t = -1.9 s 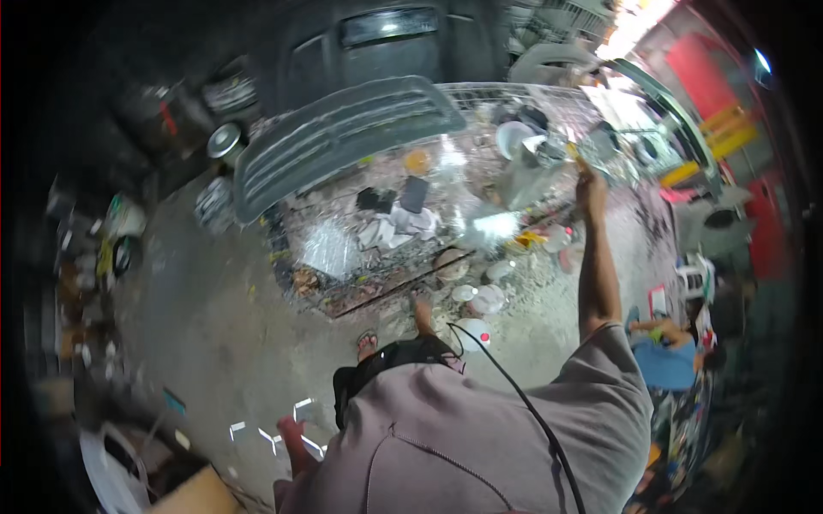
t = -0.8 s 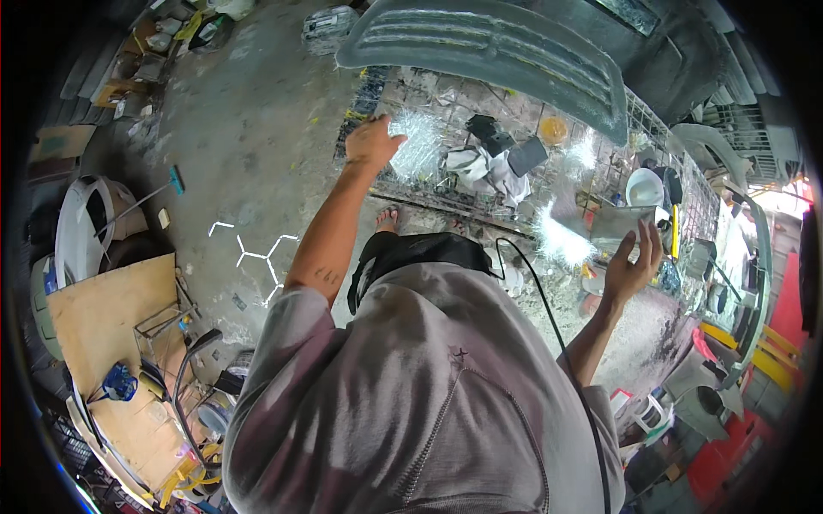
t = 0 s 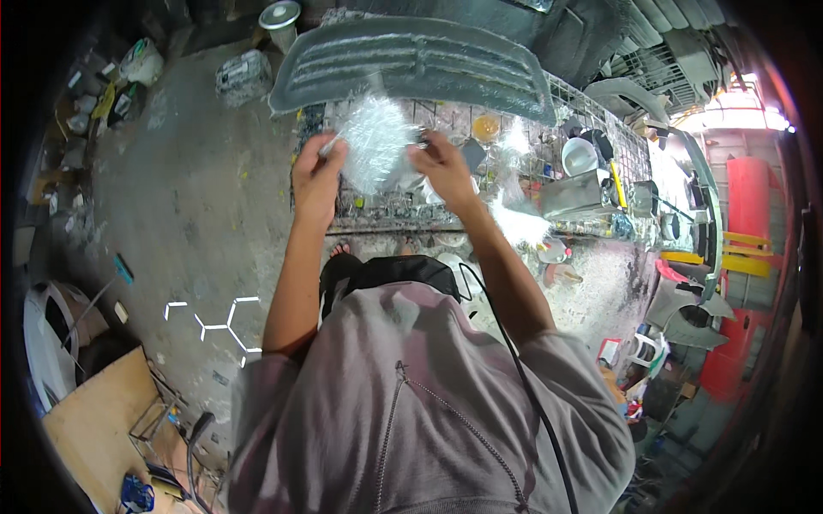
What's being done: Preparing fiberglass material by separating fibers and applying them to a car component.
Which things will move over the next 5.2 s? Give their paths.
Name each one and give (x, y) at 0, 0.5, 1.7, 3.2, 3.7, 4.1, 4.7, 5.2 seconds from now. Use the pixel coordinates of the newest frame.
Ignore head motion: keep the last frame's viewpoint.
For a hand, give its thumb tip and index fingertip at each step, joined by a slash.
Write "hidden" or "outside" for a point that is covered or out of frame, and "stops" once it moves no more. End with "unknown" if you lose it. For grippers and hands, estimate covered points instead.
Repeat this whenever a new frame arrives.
gray louvered car vent panel: (417, 64) (417, 64) (384, 116) (383, 141) stops
white fiberglass mat piece: (374, 139) (222, 298) (221, 318) (384, 230) (402, 169) (235, 153) (232, 154) (426, 215)
left hand: (340, 142)/(333, 133) (217, 310)/(224, 301) (226, 330)/(222, 322) (358, 201)/(361, 190) (392, 136)/(392, 129) (210, 142)/(223, 135) (209, 156)/(224, 149) (413, 181)/(423, 174)
right hand: (412, 154)/(418, 139) (489, 104)/(501, 96) (477, 228)/(483, 224) (416, 253)/(460, 209) (482, 202)/(476, 198) (505, 112)/(514, 115) (441, 115)/(466, 107) (434, 246)/(430, 249)

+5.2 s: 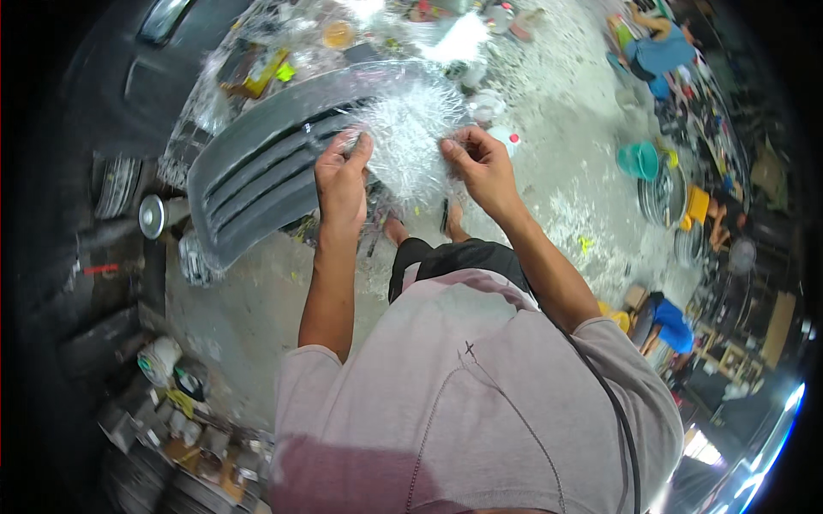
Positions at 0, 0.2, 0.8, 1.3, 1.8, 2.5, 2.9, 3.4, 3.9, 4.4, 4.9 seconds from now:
white fiberglass mat piece: (408, 137) (488, 140) (593, 205) (580, 200) (530, 152) (522, 183) (502, 174) (509, 223) (586, 221) (506, 133) (532, 106)
left hand: (366, 137)/(362, 123) (418, 127)/(422, 109) (581, 176)/(591, 174) (561, 173)/(566, 174) (515, 142)/(519, 140) (503, 182)/(515, 166) (477, 170)/(483, 157) (502, 199)/(514, 193) (499, 158)/(506, 153) (481, 127)/(489, 123) (501, 78)/(511, 81)
right hand: (444, 144)/(445, 148) (522, 155)/(518, 159) (596, 214)/(588, 209) (588, 226)/(582, 229) (611, 250)/(607, 249) (514, 190)/(537, 153) (509, 204)/(528, 172) (507, 238)/(502, 241) (580, 244)/(581, 230) (506, 159)/(524, 139) (551, 129)/(553, 135)

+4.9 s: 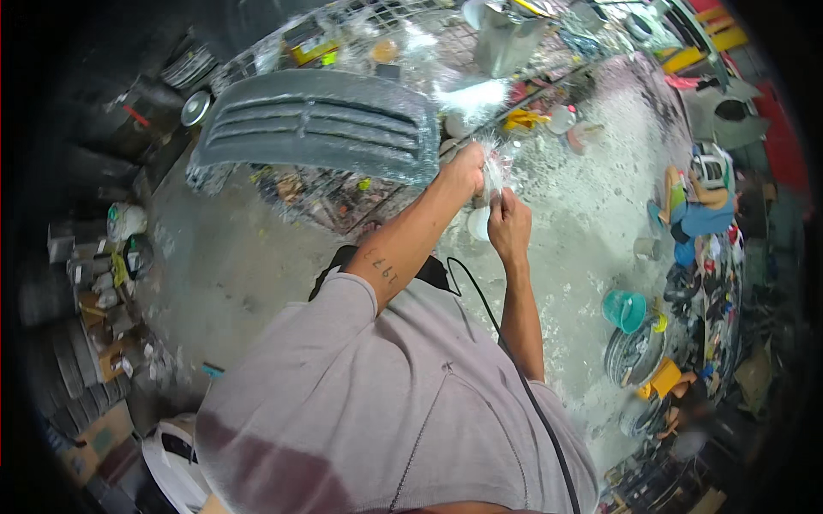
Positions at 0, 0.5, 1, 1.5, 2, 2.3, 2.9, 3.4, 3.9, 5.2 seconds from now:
white fiberglass mat piece: (494, 170) (537, 130) (461, 120) (473, 82) (475, 93) stops
yellow utility knife: (530, 6) (530, 6) (530, 6) (530, 6) (530, 6) outside (450, 55) (457, 45) stops
left hand: (487, 141)/(493, 146) (521, 105)/(538, 128) (441, 100)/(456, 102) (320, 104)/(332, 97) (286, 385)/(283, 386) (369, 404)/(370, 403) (405, 406)/(403, 405) (411, 396)/(408, 393) (391, 379)/(393, 382) (490, 267)/(463, 281)
right hand: (495, 193)/(497, 202) (540, 140)/(533, 150) (486, 139)/(509, 134) (478, 94)/(491, 95) (527, 22)/(540, 17) (533, 9)/outside (454, 61)/(460, 60) (581, 240)/(582, 245) (620, 342)/(617, 340) (652, 212)/(650, 208)

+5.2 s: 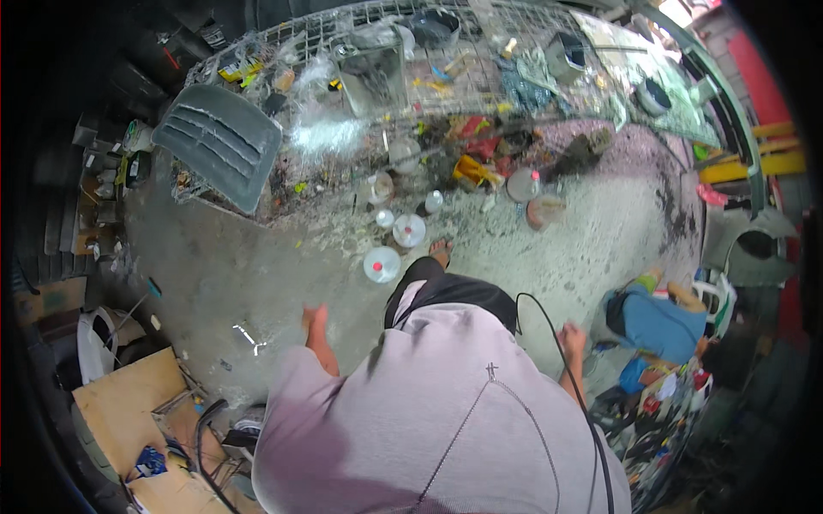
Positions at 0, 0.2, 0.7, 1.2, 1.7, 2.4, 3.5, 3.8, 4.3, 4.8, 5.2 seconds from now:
rectangular metal can: (373, 77) (373, 77) (376, 67) (372, 71) (360, 60) (396, 278) (390, 291) (397, 248) (423, 181) (365, 77) (388, 75)
small dark gray rag: hidden hidden hidden hidden hidden hidden hidden hidden (401, 270) (451, 313) (468, 314)
left hand: (326, 301)/(303, 302) (350, 143)/(327, 130) (353, 42)/(347, 40) (350, 62)/(343, 59) (320, 58)/(313, 62) (374, 309)/(377, 285) (387, 332)/(388, 311) (357, 314)/(358, 291) (387, 263)/(386, 259) (445, 321)/(445, 314) (459, 333)/(456, 318)
right hand: (564, 324)/(567, 319) (559, 343)/(562, 336) (554, 165)/(556, 155) (398, 79)/(390, 32) (396, 70)/(379, 23) (429, 291)/(369, 315) (424, 313)/(366, 336) (424, 274)/(360, 287) (459, 184)/(389, 169) (401, 80)/(391, 33) (428, 90)/(421, 55)

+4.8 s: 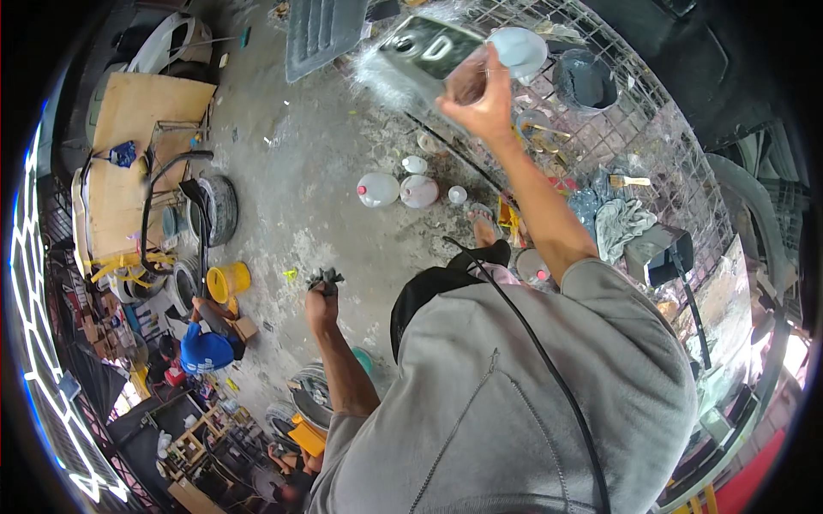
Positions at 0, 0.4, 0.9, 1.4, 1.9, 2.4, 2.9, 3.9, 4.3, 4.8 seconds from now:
rectangular metal can: (428, 64) (463, 92) stops
small dark gray rag: (325, 280) (339, 292) (349, 306) (333, 304) (318, 301) (443, 179) (563, 163) hidden hidden hidden
left hand: (318, 279)/(320, 276) (318, 295)/(332, 285) (329, 299)/(340, 283) (340, 307)/(359, 304) (289, 306)/(312, 289) (357, 345)/(365, 335) (380, 359)/(387, 363) (392, 351)/(395, 350) (233, 286)/(241, 288) (230, 264)/(239, 265)
right hand: (444, 99)/(491, 44) (486, 127)/(530, 91) (355, 318)/(327, 298) (376, 338)/(345, 322) (302, 306)/(300, 287) (418, 188)/(433, 189) (557, 170)/(554, 159) (350, 31)/(355, 16) (298, 118)/(301, 128) (294, 134)/(305, 128)

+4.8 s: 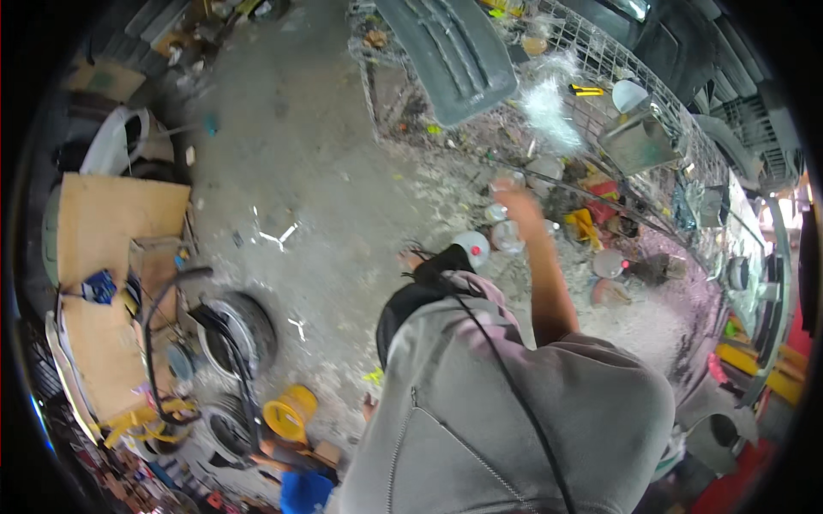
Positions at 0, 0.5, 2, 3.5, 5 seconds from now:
small white fiberglass tuft: hidden hidden hidden (547, 102) (340, 61)
left hand: (353, 392)/(357, 389) (216, 172)/(250, 144) (233, 219)/(236, 227) (250, 179)/(254, 190) (344, 44)/(358, 49)
right hand: (492, 191)/(488, 183) (214, 169)/(247, 137) (398, 294)/(401, 299) (562, 106)/(565, 116) (341, 69)/(340, 76)

